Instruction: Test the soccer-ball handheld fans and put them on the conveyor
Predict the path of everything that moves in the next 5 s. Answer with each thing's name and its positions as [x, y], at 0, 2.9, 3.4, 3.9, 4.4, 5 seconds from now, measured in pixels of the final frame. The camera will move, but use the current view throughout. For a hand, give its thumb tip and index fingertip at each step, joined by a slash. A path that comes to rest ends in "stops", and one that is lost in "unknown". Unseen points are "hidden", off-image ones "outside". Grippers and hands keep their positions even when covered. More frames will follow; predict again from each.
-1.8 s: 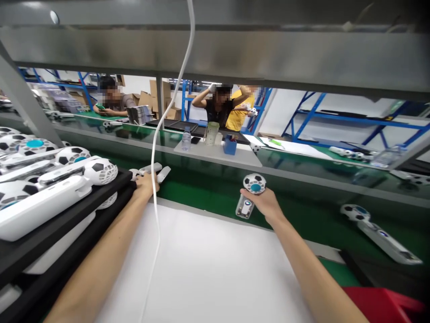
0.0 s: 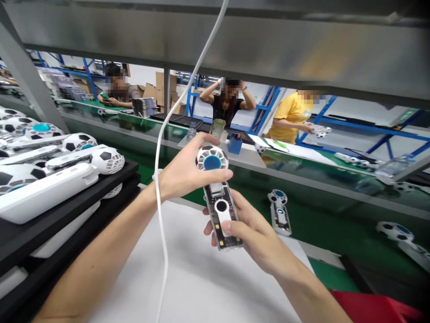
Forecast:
soccer-ball handheld fan: [219, 197] [266, 233] [240, 232] [238, 233] [241, 183] [299, 220]
left hand: [233, 173]/[220, 145] [242, 161]/[235, 168] [258, 224]/[254, 200] [251, 215]/[247, 193] [240, 161]/[221, 143] outside/[308, 248]
right hand: [220, 220]/[213, 191] [231, 216]/[234, 218] [218, 228]/[223, 224] [216, 223]/[220, 216] [271, 203]/[258, 181] [265, 143]/[272, 152]

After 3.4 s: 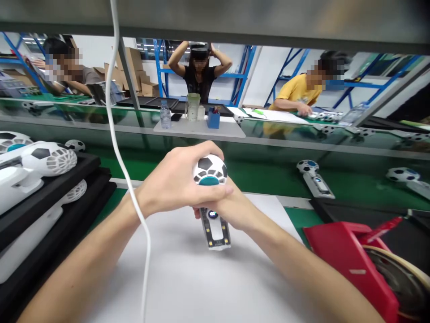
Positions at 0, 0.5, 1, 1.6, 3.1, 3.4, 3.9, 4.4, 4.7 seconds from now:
soccer-ball handheld fan: [213, 202] [210, 203] [201, 150] [254, 172] [234, 180] [236, 184] [241, 191] [238, 199] [233, 206]
left hand: [229, 189]/[224, 167] [220, 182]/[215, 161] [193, 123]/[174, 108] [294, 275]/[274, 199] [212, 229]/[239, 196] [220, 284]/[250, 217] [228, 295]/[249, 222] [218, 261]/[245, 213] [216, 262]/[244, 215]
right hand: [193, 203]/[197, 198] [188, 199]/[192, 191] [233, 163]/[221, 143] [190, 73]/[209, 90] [226, 90]/[232, 131] [231, 84]/[234, 127] [233, 70]/[234, 130] unknown

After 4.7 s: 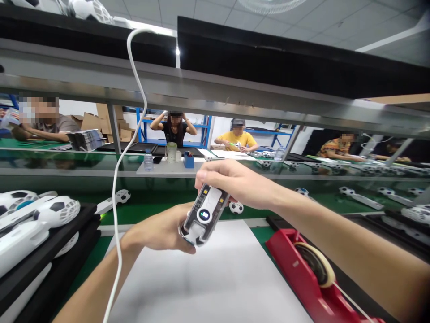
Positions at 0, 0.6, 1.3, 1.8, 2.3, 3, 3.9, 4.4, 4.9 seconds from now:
soccer-ball handheld fan: [203, 217] [193, 236] [179, 212] [201, 195] [200, 197] [203, 198] [197, 199] [179, 217] [181, 215]
left hand: [200, 257]/[212, 227] [213, 218]/[205, 197] [182, 191]/[172, 170] [204, 213]/[201, 202] [203, 218]/[200, 208] [209, 223]/[207, 214] [195, 218]/[194, 202] [170, 205]/[182, 176] [168, 204]/[180, 174]
right hand: [192, 174]/[200, 192] [179, 298]/[170, 265] [181, 221]/[179, 225] [193, 160]/[202, 179] [193, 149]/[199, 181] [195, 151]/[197, 183] [202, 177]/[200, 182] [186, 250]/[176, 245] [189, 246]/[178, 238]

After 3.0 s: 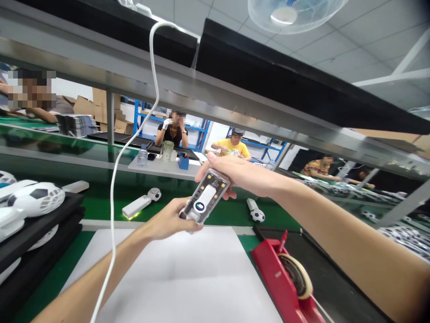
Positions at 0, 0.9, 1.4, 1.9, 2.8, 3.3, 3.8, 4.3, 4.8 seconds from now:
soccer-ball handheld fan: [203, 201] [196, 202] [176, 219] [178, 216] [209, 208] [199, 203] [199, 200] [212, 217] [209, 219]
left hand: [205, 227]/[203, 218] [190, 220]/[191, 204] [169, 205]/[184, 176] [167, 204]/[181, 174] [212, 223]/[205, 220] [201, 217]/[201, 205] [203, 217]/[198, 213] [242, 255]/[227, 234] [240, 259]/[226, 236]
right hand: [203, 153]/[199, 185] [209, 181]/[203, 185] [181, 254]/[169, 247] [185, 250]/[172, 240] [203, 179]/[207, 180] [202, 163]/[214, 193] [205, 165]/[194, 177] [197, 177]/[192, 178] [197, 180]/[193, 184]

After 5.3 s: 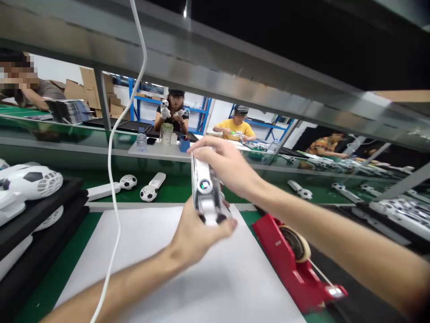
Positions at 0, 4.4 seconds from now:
soccer-ball handheld fan: [207, 193] outside
right hand: [197, 156]/[191, 163] outside

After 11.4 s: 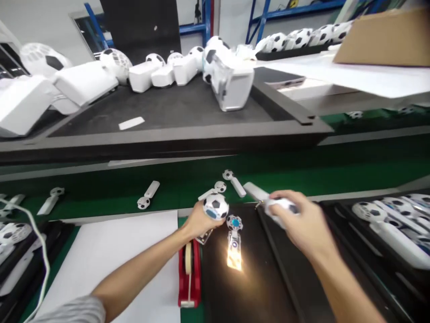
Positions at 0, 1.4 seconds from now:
soccer-ball handheld fan: [279, 208] [302, 241]
right hand: [270, 206]/[269, 201] [224, 191]/[228, 190]

